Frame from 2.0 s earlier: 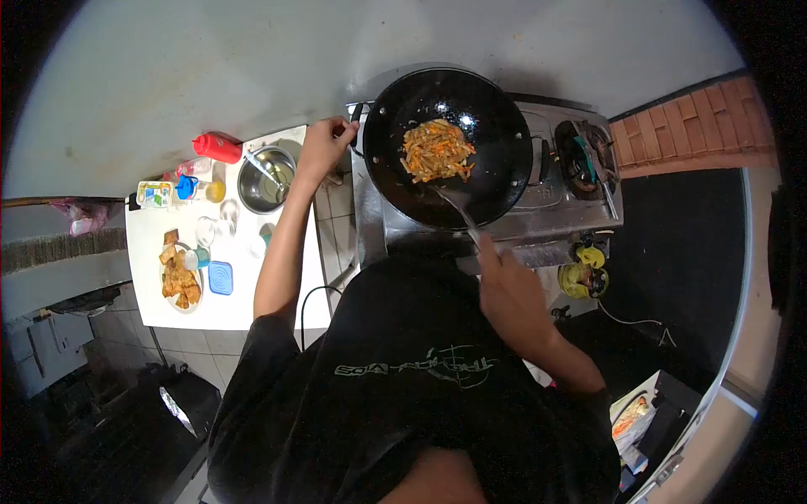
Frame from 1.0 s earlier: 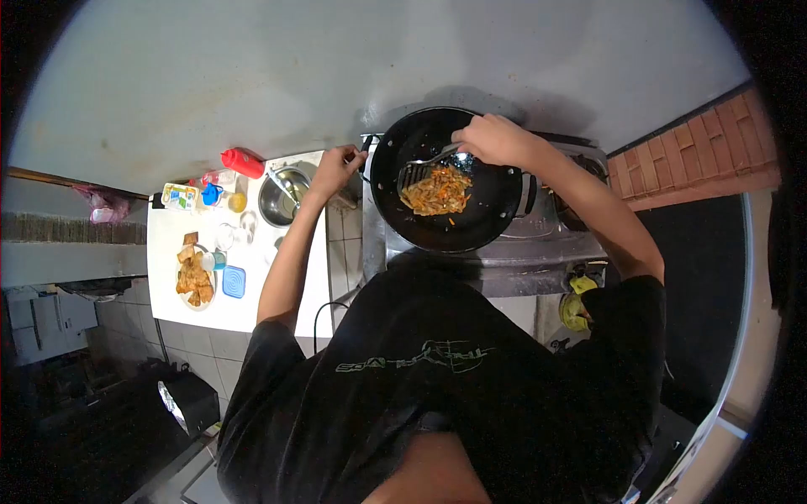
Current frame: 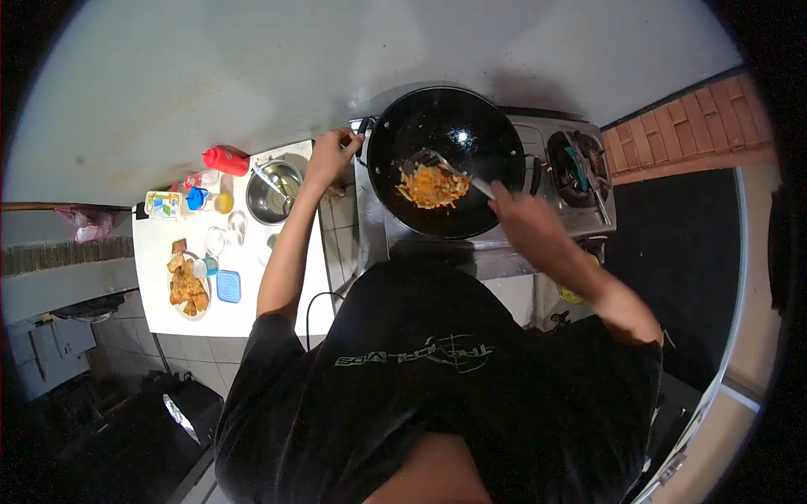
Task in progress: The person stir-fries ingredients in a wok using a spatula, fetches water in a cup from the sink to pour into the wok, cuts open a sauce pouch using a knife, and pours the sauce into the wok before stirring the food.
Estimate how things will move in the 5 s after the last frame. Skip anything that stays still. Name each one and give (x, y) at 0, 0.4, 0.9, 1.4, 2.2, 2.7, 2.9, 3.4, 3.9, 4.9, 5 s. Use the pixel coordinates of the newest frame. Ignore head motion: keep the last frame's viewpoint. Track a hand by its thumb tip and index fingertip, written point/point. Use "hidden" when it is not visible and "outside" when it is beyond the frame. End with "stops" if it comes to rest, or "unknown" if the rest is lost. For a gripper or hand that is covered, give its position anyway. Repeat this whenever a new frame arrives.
slotted metal spatula: (462, 175) (474, 167) (466, 161) (461, 168) (444, 143) (459, 126) (471, 132) (458, 177) (469, 186) (442, 124) (434, 122)
right hand: (494, 205)/(500, 195) (510, 174)/(516, 177) (502, 159)/(510, 163) (495, 165)/(503, 164) (489, 127)/(488, 121) (504, 119)/(499, 110) (503, 125)/(507, 120) (508, 212)/(504, 191) (507, 228)/(505, 204) (481, 113)/(472, 104) (473, 109)/(464, 99)

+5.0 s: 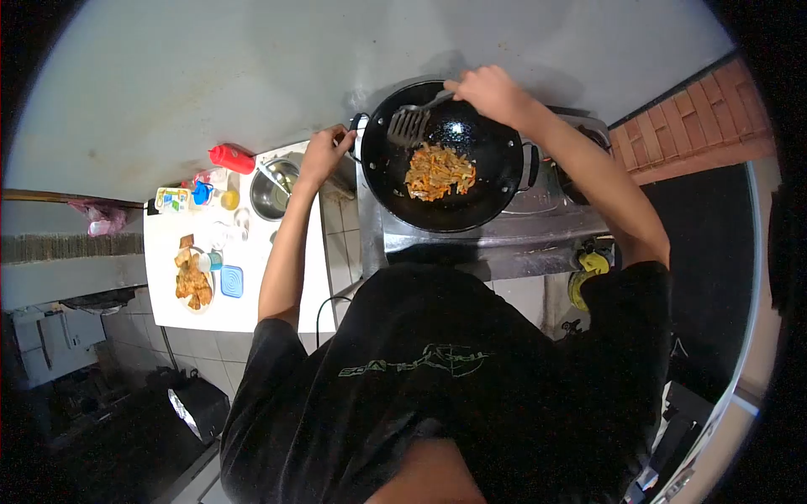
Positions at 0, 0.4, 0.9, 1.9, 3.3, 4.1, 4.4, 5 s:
slotted metal spatula: (422, 111) (432, 147) (419, 160) (463, 147) (483, 147) (420, 120) (469, 129) (447, 182)
right hand: (461, 96)/(452, 87) (465, 144)/(474, 139) (455, 169)/(454, 169) (479, 137)/(493, 133) (515, 163)/(517, 155) (462, 102)/(464, 97) (508, 117)/(510, 110) (480, 218)/(488, 208)

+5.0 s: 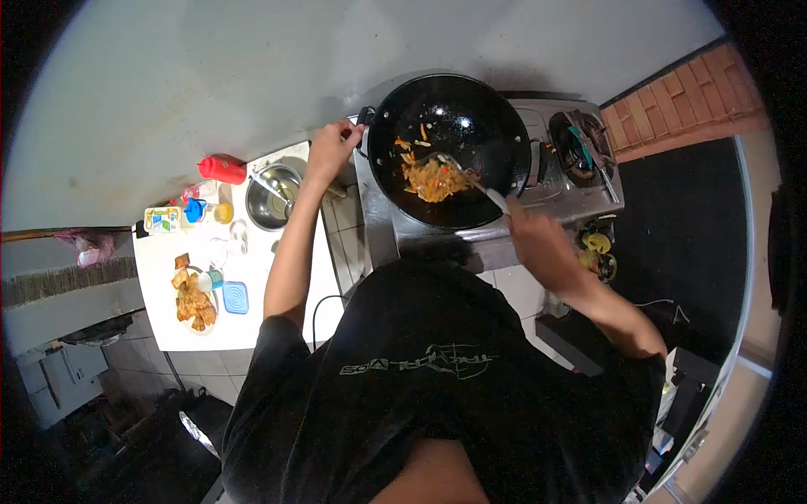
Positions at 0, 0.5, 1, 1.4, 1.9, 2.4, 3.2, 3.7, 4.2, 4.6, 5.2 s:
slotted metal spatula: (469, 180) (469, 172) (436, 134) (483, 140) (464, 162) (497, 130) (434, 106) (486, 124) (459, 189) (455, 194) (474, 185)
right hand: (505, 215)/(511, 203) (508, 190)/(512, 191) (498, 114)/(491, 109) (508, 130)/(518, 131) (501, 171)/(509, 176) (522, 127)/(532, 127) (481, 97)/(480, 92) (518, 113)/(517, 104) (496, 223)/(499, 199) (497, 226)/(500, 223) (498, 222)/(500, 218)

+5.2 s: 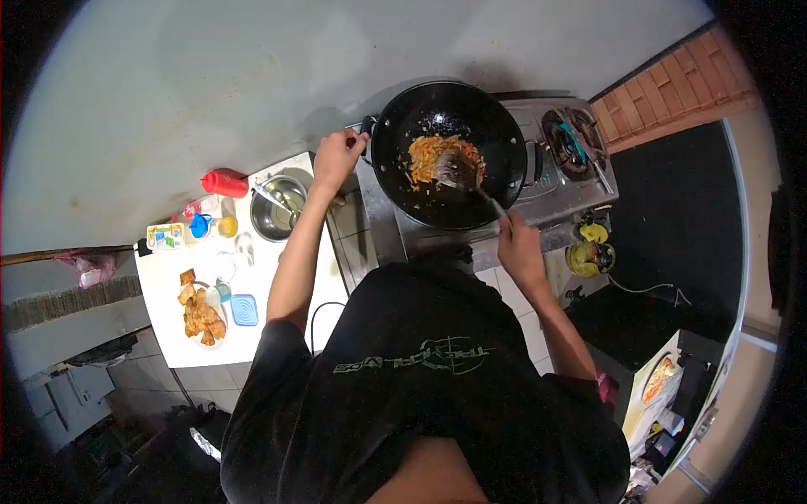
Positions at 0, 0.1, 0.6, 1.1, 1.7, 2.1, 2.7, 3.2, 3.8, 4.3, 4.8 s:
slotted metal spatula: (477, 186) (475, 185) (509, 138) (439, 105) (445, 143) (480, 130) (465, 186) (481, 177) (484, 145) (444, 105) (482, 134)
right hand: (501, 220)/(503, 217) (509, 219)/(509, 217) (527, 141)/(535, 143) (479, 93)/(482, 86) (491, 131)/(498, 122) (512, 114)/(511, 110) (501, 221)/(505, 201) (510, 217)/(515, 215) (506, 139)/(516, 135) (491, 98)/(487, 93) (506, 115)/(508, 108)

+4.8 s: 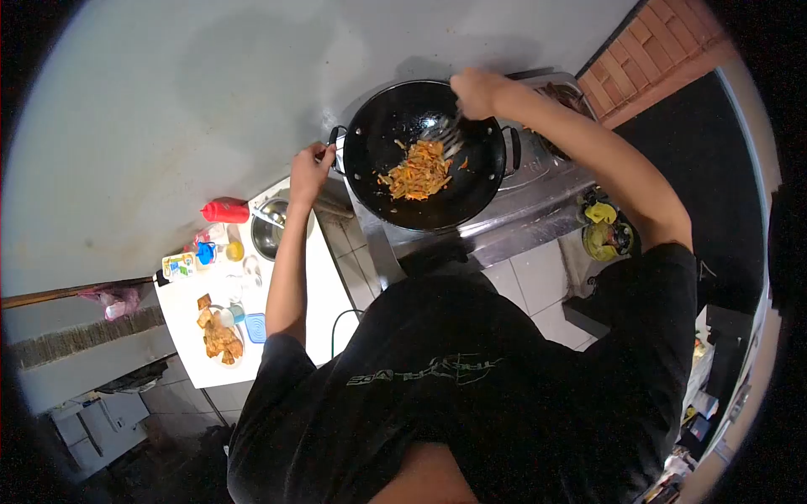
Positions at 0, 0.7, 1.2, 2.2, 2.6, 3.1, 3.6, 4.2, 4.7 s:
slotted metal spatula: (453, 127) (448, 164) (444, 175) (456, 182) stops
clear drinking cup: (242, 280) (242, 280) (242, 280) (242, 280) (242, 280) (242, 280) (236, 283) (313, 212) (410, 127)
left hand: (334, 143)/(328, 150) (333, 142)/(326, 151) (316, 270)/(316, 284) (287, 295)/(266, 291) (276, 321)/(252, 318) (260, 327)/(249, 326) (238, 299)/(222, 291) (233, 316)/(227, 302) (258, 312)/(260, 301)
right hand: (464, 102)/(466, 94) (485, 162)/(491, 168) (464, 208)/(471, 190) (276, 297)/(271, 293) (262, 278)/(257, 274) (260, 265)/(253, 259) (240, 300)/(225, 275) (299, 250)/(283, 201) (415, 151)/(401, 101)

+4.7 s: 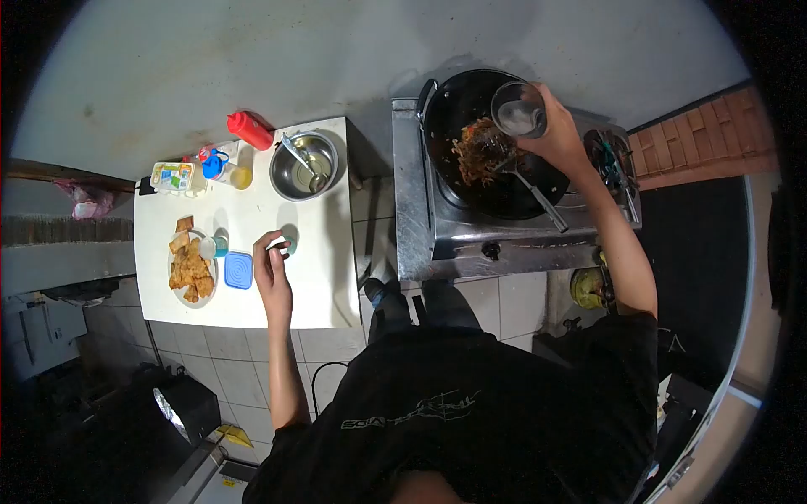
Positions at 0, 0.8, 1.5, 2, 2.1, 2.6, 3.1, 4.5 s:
slotted metal spatula: (522, 180) (522, 180) (522, 180) (522, 180) (522, 180) (522, 180) (518, 168) (521, 158)
clear drinking cup: (518, 111) (512, 98) (257, 189) (240, 211) (239, 212) (245, 209) stops
left hand: (276, 244)/(280, 231) (259, 261)/(265, 247) (216, 328)/(224, 319) (231, 353)/(242, 346) (229, 352)/(240, 344) (222, 294)/(234, 286) (324, 217)/(336, 214) (429, 86)/(417, 88)
right hand: (520, 133)/(529, 83) (499, 123)/(515, 78) (249, 218)/(251, 168) (239, 227)/(236, 193) (239, 228)/(235, 193) (427, 229)/(441, 206) (542, 185)/(557, 175) (558, 196)/(558, 179)

